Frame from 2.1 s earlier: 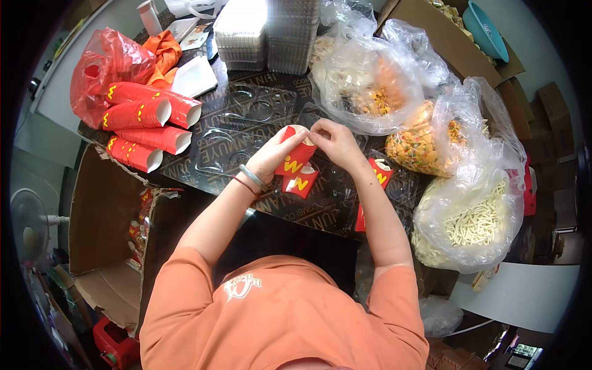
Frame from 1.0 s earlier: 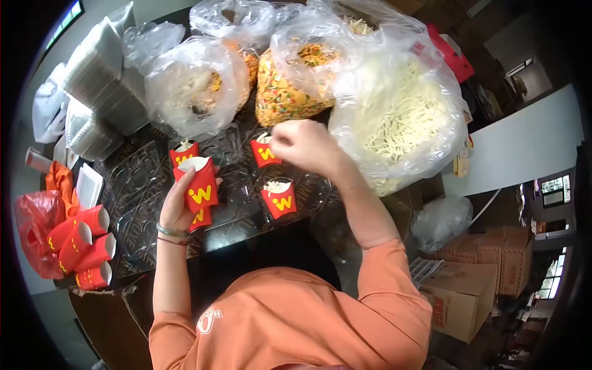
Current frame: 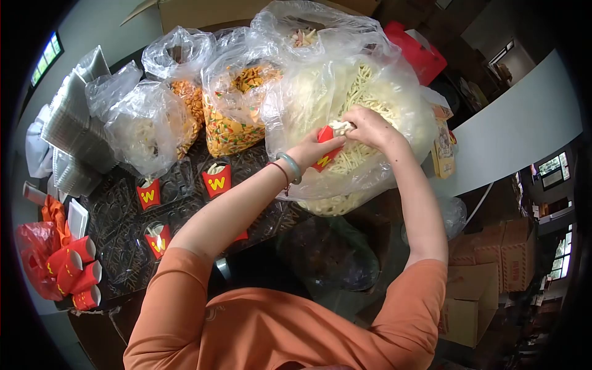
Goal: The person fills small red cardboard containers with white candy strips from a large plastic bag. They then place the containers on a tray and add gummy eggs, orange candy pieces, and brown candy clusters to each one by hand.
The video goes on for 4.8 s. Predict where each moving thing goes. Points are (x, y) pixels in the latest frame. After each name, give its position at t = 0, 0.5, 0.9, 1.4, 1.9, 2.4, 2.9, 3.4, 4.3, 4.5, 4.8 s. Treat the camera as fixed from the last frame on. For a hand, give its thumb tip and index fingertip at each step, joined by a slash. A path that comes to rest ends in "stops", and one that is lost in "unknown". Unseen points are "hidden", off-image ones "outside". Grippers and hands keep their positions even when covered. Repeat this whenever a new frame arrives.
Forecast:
red cardboard fry container: (327, 143) (327, 148) (327, 145) (313, 141) (309, 153) (217, 207) (141, 268) (120, 271) (114, 262) stops
red cardboard fry container: hidden hidden hidden hidden hidden hidden hidden (127, 293) (151, 271) (184, 244) (280, 189)
red cardboard fry container: (323, 157) (321, 161) (322, 158) (311, 153) (304, 165) (216, 227) (145, 284) (130, 297) (155, 280) (185, 255) (274, 201)
left hand: (343, 141)/(335, 140) (338, 139)/(337, 143) (336, 133)/(338, 137) (319, 127)/(320, 131) (308, 133)/(323, 142) (216, 204)/(226, 194) (128, 265)/(135, 253) (112, 281)/(119, 272) (139, 263)/(152, 251) (179, 236)/(194, 221) (284, 178)/(295, 171)
right hand: (353, 130)/(347, 122) (336, 113)/(331, 115) (334, 133)/(329, 127) (364, 112)/(360, 109) (332, 138)/(322, 134) (225, 196)/(220, 187) (135, 268)/(134, 263) (109, 261)/(109, 257) (177, 198)/(181, 199) (325, 144)/(331, 142) (341, 144)/(346, 138)

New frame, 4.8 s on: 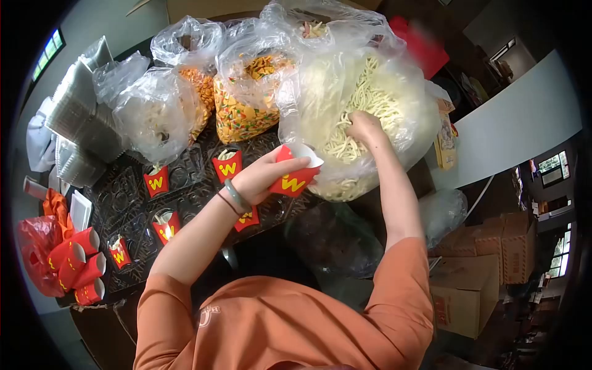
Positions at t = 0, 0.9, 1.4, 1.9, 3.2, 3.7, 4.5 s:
red cardboard fry container: (298, 169) (333, 139) (334, 137) (330, 136) (212, 214) (138, 268) (105, 207)
red cardboard fry container: (292, 181) (333, 147) (334, 143) (329, 142) (194, 237) (127, 285) (78, 266)
left hand: (303, 158)/(312, 153) (355, 128)/(351, 131) (347, 118)/(347, 124) (338, 118)/(336, 120) (189, 211)/(198, 204) (112, 267)/(116, 256) (74, 256)/(72, 254)
right hand: (351, 132)/(355, 126) (348, 113)/(342, 110) (348, 125)/(343, 123) (357, 129)/(353, 121) (200, 211)/(199, 202) (116, 264)/(114, 260) (100, 190)/(101, 188)

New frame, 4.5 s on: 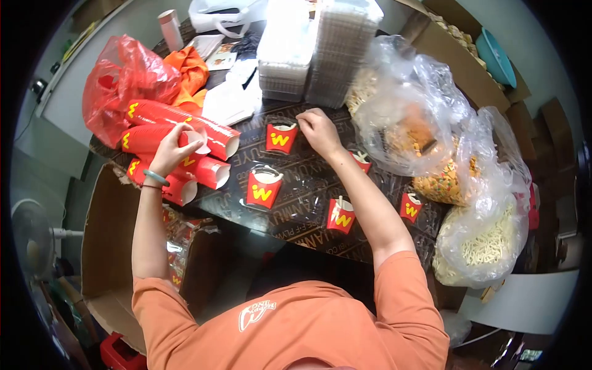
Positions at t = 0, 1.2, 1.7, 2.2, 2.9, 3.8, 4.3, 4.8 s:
handful of gummy eggs: hidden hidden hidden hidden hidden (385, 195) (384, 230) (395, 237)
clear plastic bag of brown candy clusters: (407, 125) (428, 129) (427, 142) (416, 148) (417, 137) stops
clear plastic bag of gummy eggs: (379, 74) (377, 95) (389, 90) (380, 96) stops
left hand: (199, 142)/(191, 134) (393, 79)/(389, 69) (409, 141)/(414, 130) (381, 87)/(376, 84) (387, 83)/(384, 81) (386, 175)/(396, 180) (389, 210)/(397, 218) (402, 218)/(407, 227)
right hand: (302, 121)/(302, 118) (425, 133)/(424, 127) (412, 94)/(408, 96) (404, 115)/(405, 111) (443, 152)/(443, 146) (404, 210)/(407, 203) (433, 242)/(431, 239) (425, 235)/(424, 229)

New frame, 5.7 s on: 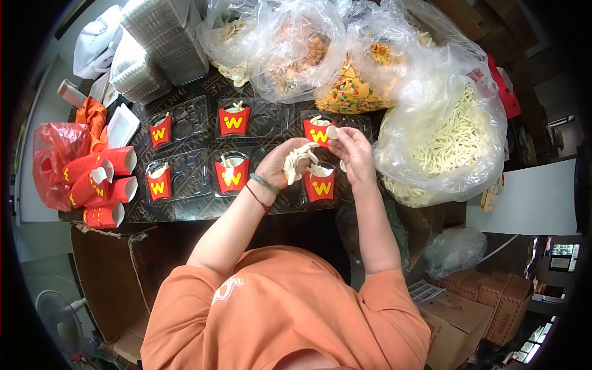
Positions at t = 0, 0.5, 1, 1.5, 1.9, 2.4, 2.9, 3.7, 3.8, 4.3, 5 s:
handful of gummy eggs: (299, 161) (275, 149) (231, 147) (215, 155) (214, 162) (202, 166) (145, 186) (162, 178) (165, 171) (159, 162) (188, 73)
gummy egg: (332, 132) (340, 120) stops
gummy egg: hidden hidden (267, 116) (257, 104) (258, 108) stops
gummy egg: hidden hidden hidden hidden (258, 141) (259, 148) (259, 155) stops
left hand: (300, 138)/(311, 143) (274, 129)/(288, 132) (226, 130)/(237, 126) (208, 136)/(218, 131) (206, 140)/(216, 141) (189, 151)/(197, 146) (134, 178)/(138, 171) (148, 168)/(153, 159) (152, 162)/(157, 153) (147, 153)/(150, 145) (180, 58)/(187, 57)
right hand: (342, 130)/(340, 129) (343, 124)/(344, 121) (266, 121)/(269, 116) (253, 111)/(252, 108) (251, 135)/(255, 132) (213, 175)/(219, 169) (174, 166)/(177, 162) (160, 164)/(159, 157) (165, 158)/(165, 150) (176, 103)/(179, 98) (212, 72)/(213, 68)

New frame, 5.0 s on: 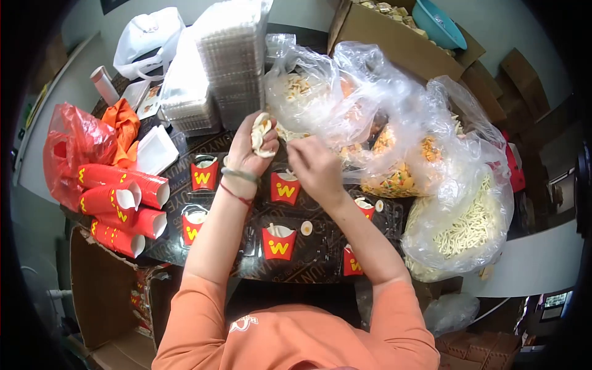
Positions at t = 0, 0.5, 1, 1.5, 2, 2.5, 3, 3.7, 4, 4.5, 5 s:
handful of orange candy pieces: hidden hidden hidden hidden (398, 81) (351, 246) (341, 249) (351, 253) (351, 255) stops
left hand: (256, 113)/(264, 115) (294, 66)/(289, 71) (309, 78)/(308, 79) (326, 76)/(330, 75) (339, 125)/(354, 123) (342, 230)/(360, 226) (336, 233)/(349, 227) (349, 237)/(362, 234) (349, 239)/(362, 238) (346, 240)/(360, 239) (350, 241)/(367, 241)
right hand: (295, 147)/(296, 142) (369, 69)/(366, 66) (329, 85)/(336, 84) (338, 97)/(341, 97) (393, 62)/(389, 68) (350, 253)/(345, 242) (361, 260)/(363, 251) (393, 254)/(396, 247) (390, 254)/(392, 250) (386, 257)/(384, 251) (374, 261)/(373, 253)

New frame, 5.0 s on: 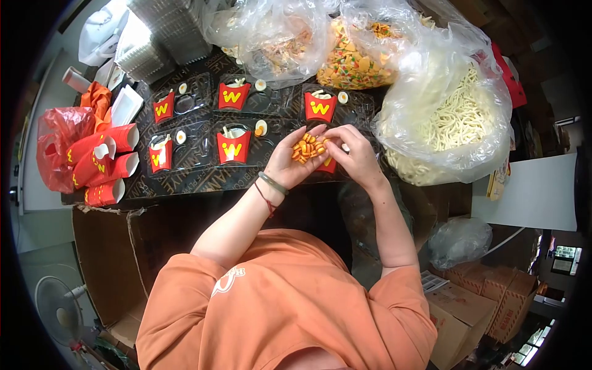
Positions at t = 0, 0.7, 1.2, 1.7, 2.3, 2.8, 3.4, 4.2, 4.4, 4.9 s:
handful of orange candy pieces: (308, 148) (311, 134) (288, 127) (259, 139) (225, 154) (221, 153) (220, 153) (222, 151) (225, 149) (225, 144)
orange candy piece: hidden (326, 125) (341, 109) (353, 97) stops
orange candy piece: (259, 132) (259, 132) (259, 132) (259, 132) (259, 132) (259, 132) (259, 132) (262, 116) (263, 113) (264, 103)
left hand: (302, 128)/(322, 126) (307, 116)/(327, 109) (279, 110)/(298, 102) (251, 121)/(272, 110) (216, 137)/(231, 126) (211, 137)/(224, 126) (211, 137)/(224, 126) (212, 133)/(228, 122) (216, 131)/(231, 121) (218, 127)/(231, 116)
right hand: (330, 144)/(327, 134) (332, 129)/(335, 122) (356, 96)/(360, 96) (280, 127)/(276, 117) (270, 129)/(272, 123) (271, 126)/(269, 120) (266, 130)/(261, 124) (255, 131)/(254, 124) (243, 135)/(238, 126) (262, 93)/(262, 93)

